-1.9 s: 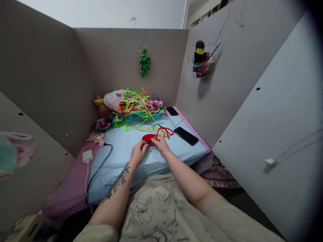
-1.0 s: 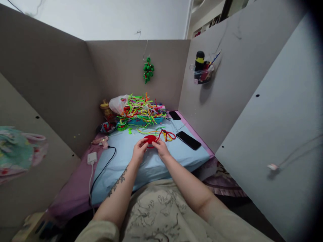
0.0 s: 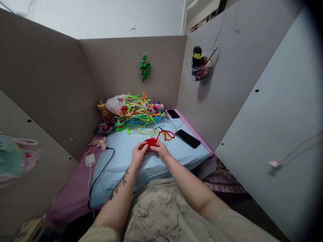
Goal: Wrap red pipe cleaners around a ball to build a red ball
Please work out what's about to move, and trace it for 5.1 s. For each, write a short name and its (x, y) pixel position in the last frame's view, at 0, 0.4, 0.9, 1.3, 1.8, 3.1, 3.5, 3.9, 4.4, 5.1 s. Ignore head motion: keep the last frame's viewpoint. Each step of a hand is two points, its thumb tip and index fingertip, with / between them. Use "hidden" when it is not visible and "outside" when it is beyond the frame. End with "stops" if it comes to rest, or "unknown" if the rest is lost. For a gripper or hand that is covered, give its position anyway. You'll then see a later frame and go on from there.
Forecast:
red woven pipe cleaner piece: (151, 143) (150, 143) (150, 142) (148, 143) (147, 143) (146, 145) (146, 144) (145, 145) (145, 144) (132, 144)
left hand: (148, 145)/(148, 143) (151, 147)/(148, 143) (149, 146)/(147, 143) (148, 146)/(146, 141) (149, 149)/(147, 145) (150, 151)/(147, 146) (149, 150)/(146, 144) (147, 150)/(146, 147) (149, 150)/(147, 146) (135, 147)/(133, 145)

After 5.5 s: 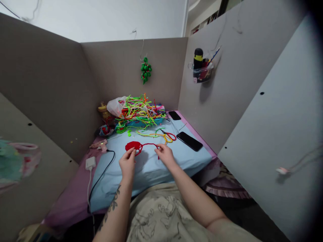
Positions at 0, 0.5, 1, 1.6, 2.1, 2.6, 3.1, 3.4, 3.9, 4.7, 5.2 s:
red woven pipe cleaner piece: (134, 147) (141, 149) (145, 148) (147, 148) (146, 147) (147, 148) (135, 144) (146, 145) (147, 146) (147, 148) (149, 148)
left hand: (136, 151)/(134, 148) (142, 153)/(141, 150) (146, 154)/(146, 151) (149, 155)/(145, 147) (147, 155)/(142, 144) (144, 152)/(142, 145) (141, 149)/(135, 141) (148, 154)/(146, 145) (150, 154)/(148, 148) stops
right hand: (156, 149)/(156, 148) (159, 144)/(159, 147) (156, 146)/(155, 149) (154, 149)/(154, 152) (146, 161)/(143, 158) (142, 171)/(137, 170) (146, 165)/(144, 160) (152, 149)/(153, 148) (154, 148)/(156, 148) (154, 149)/(153, 150) (154, 149)/(154, 150)

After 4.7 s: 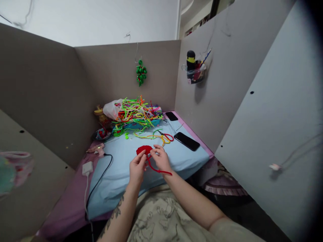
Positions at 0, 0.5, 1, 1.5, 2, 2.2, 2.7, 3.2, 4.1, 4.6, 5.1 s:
right hand: (151, 151)/(150, 153) (152, 151)/(151, 152) (147, 155)/(149, 154) (150, 155)/(149, 155) (150, 154)/(151, 155) (150, 156)/(151, 157) (150, 155)/(151, 156) (146, 158)/(148, 155) (152, 151)/(151, 155) stops

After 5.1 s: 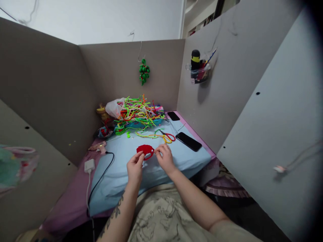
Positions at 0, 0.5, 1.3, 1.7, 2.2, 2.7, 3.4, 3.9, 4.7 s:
left hand: (143, 154)/(143, 152) (147, 155)/(146, 151) (148, 156)/(148, 153) (143, 153)/(142, 151) (143, 158)/(143, 156) (141, 153)/(138, 149) (146, 154)/(146, 157) (150, 156)/(150, 159) (149, 156)/(148, 159)
right hand: (156, 151)/(154, 153) (152, 153)/(153, 157) (152, 152)/(154, 156) (152, 155)/(151, 153) (155, 152)/(154, 152) (153, 151)/(153, 153) (154, 152)/(154, 151) (152, 154)/(152, 154) (151, 155)/(151, 157)

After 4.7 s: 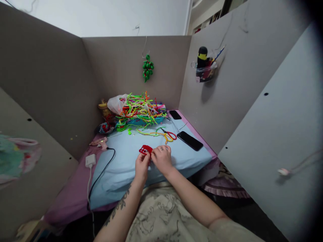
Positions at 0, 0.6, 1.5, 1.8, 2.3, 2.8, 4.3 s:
left hand: (150, 153)/(149, 157) (149, 153)/(147, 154) (141, 150)/(138, 151) (143, 151)/(141, 151) (146, 152)/(138, 151) (150, 154)/(149, 150) (144, 152)/(139, 145)

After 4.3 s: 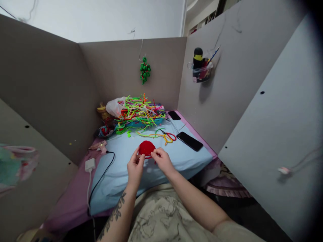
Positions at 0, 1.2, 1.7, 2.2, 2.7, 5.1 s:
red woven pipe cleaner piece: (147, 149) (146, 161) (148, 161) (149, 161) (149, 160) (142, 158)
left hand: (143, 155)/(139, 148) (153, 167)/(150, 151) (152, 164)/(152, 154) (150, 163)/(153, 154) (150, 162)/(151, 153) (137, 154)/(139, 147)
right hand: (152, 152)/(153, 157) (151, 159)/(151, 161) (153, 156)/(152, 157) (157, 151)/(157, 152) (155, 152)/(154, 153) (146, 165)/(145, 156)

